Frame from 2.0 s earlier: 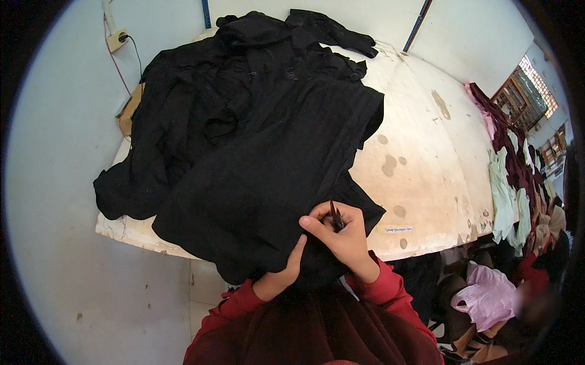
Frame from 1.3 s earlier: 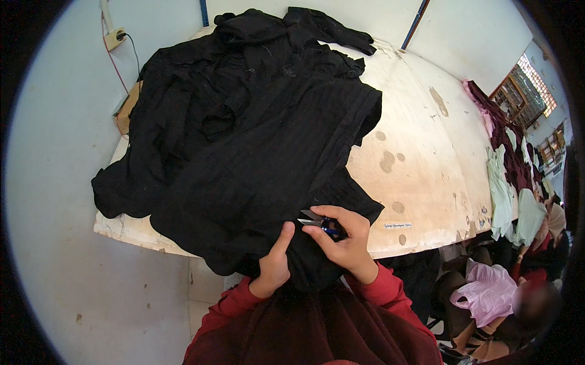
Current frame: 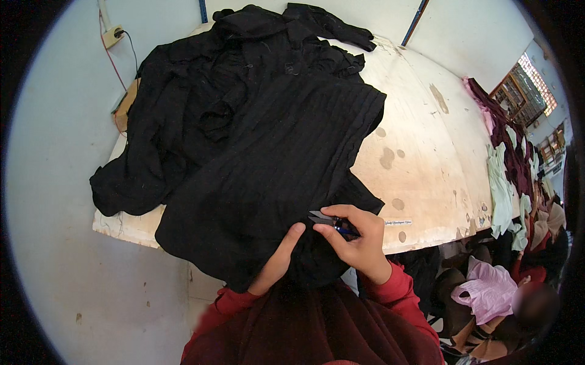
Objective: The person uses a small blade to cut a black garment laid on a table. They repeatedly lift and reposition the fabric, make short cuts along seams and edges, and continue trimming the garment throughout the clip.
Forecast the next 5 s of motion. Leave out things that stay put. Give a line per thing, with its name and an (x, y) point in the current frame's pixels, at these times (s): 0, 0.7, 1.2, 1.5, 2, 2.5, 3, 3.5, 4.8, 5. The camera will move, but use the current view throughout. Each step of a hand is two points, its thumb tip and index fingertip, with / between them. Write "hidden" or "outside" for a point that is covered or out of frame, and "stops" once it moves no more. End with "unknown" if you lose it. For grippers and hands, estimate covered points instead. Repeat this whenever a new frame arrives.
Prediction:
blue-handled thread snips: (333, 224) (346, 210) (334, 209) (344, 216) (339, 223) (333, 222) (353, 219) (334, 207) (326, 219) (326, 217)
left hand: (295, 224)/(295, 214) (312, 231)/(305, 214) (296, 224)/(307, 216) (290, 223)/(306, 213) (295, 227)/(307, 215) (301, 233)/(291, 215) (307, 236)/(290, 214) (304, 230)/(303, 216) stops
right hand: (317, 226)/(324, 209) (311, 214)/(313, 213) (317, 211)/(318, 215) (326, 224)/(334, 202) (324, 225)/(332, 213) (320, 225)/(327, 212) (329, 216)/(332, 211) (314, 215)/(315, 213) (314, 224)/(321, 208) (312, 221)/(319, 207)

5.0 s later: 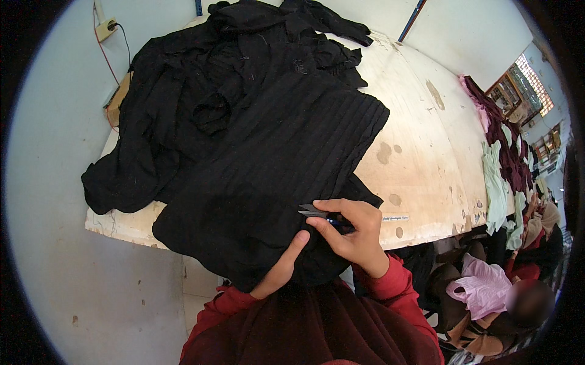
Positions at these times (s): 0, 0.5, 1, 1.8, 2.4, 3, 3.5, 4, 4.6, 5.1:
black pleated garment: (271, 182) (273, 183) (271, 183) (271, 184) (271, 186) (272, 188) (272, 184) (251, 163) (240, 177) (242, 177)
blue-handled thread snips: (324, 215) (329, 226) (337, 210) (335, 214) (327, 218) (320, 251) (363, 165) (329, 81) (334, 210) (341, 203)
right hand: (310, 219)/(318, 205) (307, 225)/(300, 206) (321, 220)/(326, 199) (319, 219)/(323, 206) (315, 223)/(317, 211) (297, 259)/(289, 233) (349, 155)/(349, 151) (303, 95)/(330, 59) (303, 219)/(294, 200) (308, 209)/(307, 176)

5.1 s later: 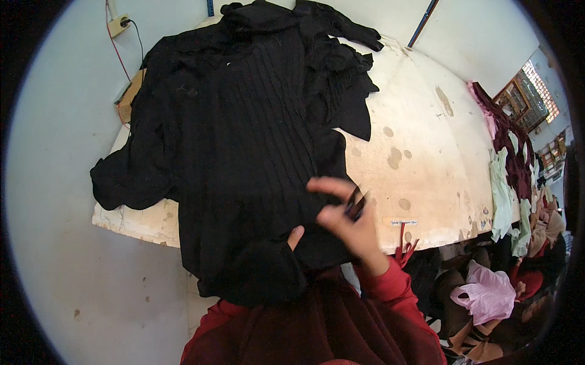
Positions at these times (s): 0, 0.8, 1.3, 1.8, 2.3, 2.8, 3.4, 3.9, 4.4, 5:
blue-handled thread snips: (354, 205) (339, 207) (318, 208) (324, 204) (325, 196) (321, 207) (333, 193) (316, 195) (321, 213) (303, 259)
left hand: (285, 230)/(290, 220) (274, 218)/(284, 222) (278, 216)/(289, 218) (278, 209)/(288, 210) (277, 209)/(289, 208) (285, 208)/(296, 206) (279, 206)/(290, 202) (274, 206)/(286, 200) (266, 207)/(278, 199) (277, 214)/(290, 204)
right hand: (321, 210)/(321, 178) (315, 218)/(324, 182) (308, 214)/(305, 200) (310, 212)/(309, 195) (308, 209)/(310, 181) (309, 213)/(312, 198) (314, 201)/(318, 188) (298, 208)/(292, 208) (308, 220)/(310, 201) (285, 268)/(273, 239)

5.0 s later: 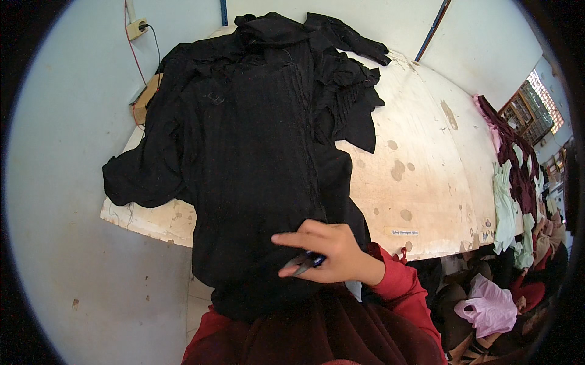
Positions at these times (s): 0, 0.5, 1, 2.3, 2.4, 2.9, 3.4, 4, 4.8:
blue-handled thread snips: (305, 261) (312, 250) (330, 221) (324, 207) (323, 210) (325, 223) (328, 219) stops
left hand: (283, 219)/(296, 210) (275, 235)/(289, 224) (262, 224)/(274, 212) (301, 229)/(285, 215) (302, 230)/(282, 214) (297, 233)/(268, 214) (297, 232)/(262, 209) (292, 234)/(266, 213) (292, 233)/(265, 212)
right hand: (288, 269)/(278, 240) (291, 253)/(288, 243) (316, 230)/(317, 205) (304, 214)/(306, 218) (305, 218)/(306, 222) (312, 229)/(316, 212) (312, 224)/(316, 208) stops

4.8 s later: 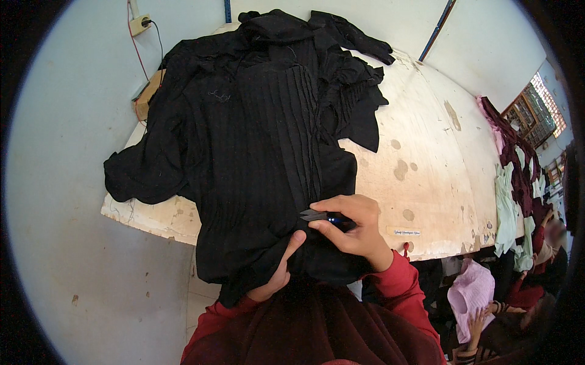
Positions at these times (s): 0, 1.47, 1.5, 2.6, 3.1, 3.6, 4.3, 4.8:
blue-handled thread snips: (326, 217) (328, 222) (327, 218) (329, 215) (323, 235) (329, 229) (322, 223) (327, 218)
left hand: (294, 231)/(267, 210) (299, 225)/(266, 201) (298, 225)/(266, 201) (295, 225)/(248, 205) (325, 274)/(319, 233) (281, 221)/(297, 211) (285, 221)/(305, 214) (275, 225)/(278, 211)
right hand: (312, 223)/(315, 209) (298, 226)/(305, 220) (298, 223)/(304, 219) (311, 223)/(316, 203) (309, 236)/(297, 222) (311, 238)/(316, 210) (309, 229)/(313, 215) (300, 221)/(303, 219)

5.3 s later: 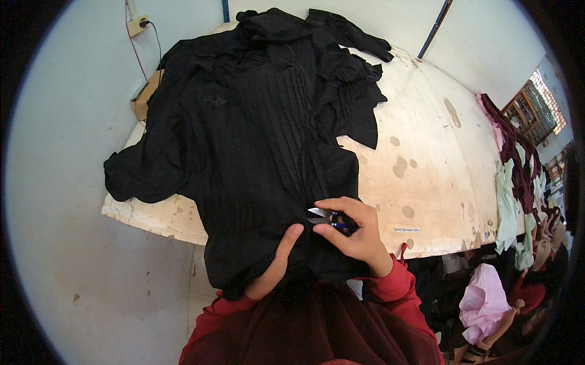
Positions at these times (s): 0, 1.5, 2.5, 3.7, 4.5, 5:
blue-handled thread snips: (331, 219) (323, 221) (306, 256) (335, 225) (333, 217) (337, 213)
left hand: (277, 223)/(268, 207) (292, 231)/(259, 214) (318, 259)/(305, 225) (289, 223)/(304, 216) (291, 216)/(306, 212) (295, 211)/(309, 207)
right hand: (315, 227)/(319, 203) (313, 227)/(314, 213) (301, 255)/(283, 237) (321, 236)/(324, 208) (320, 223)/(324, 209) (325, 217)/(329, 203)

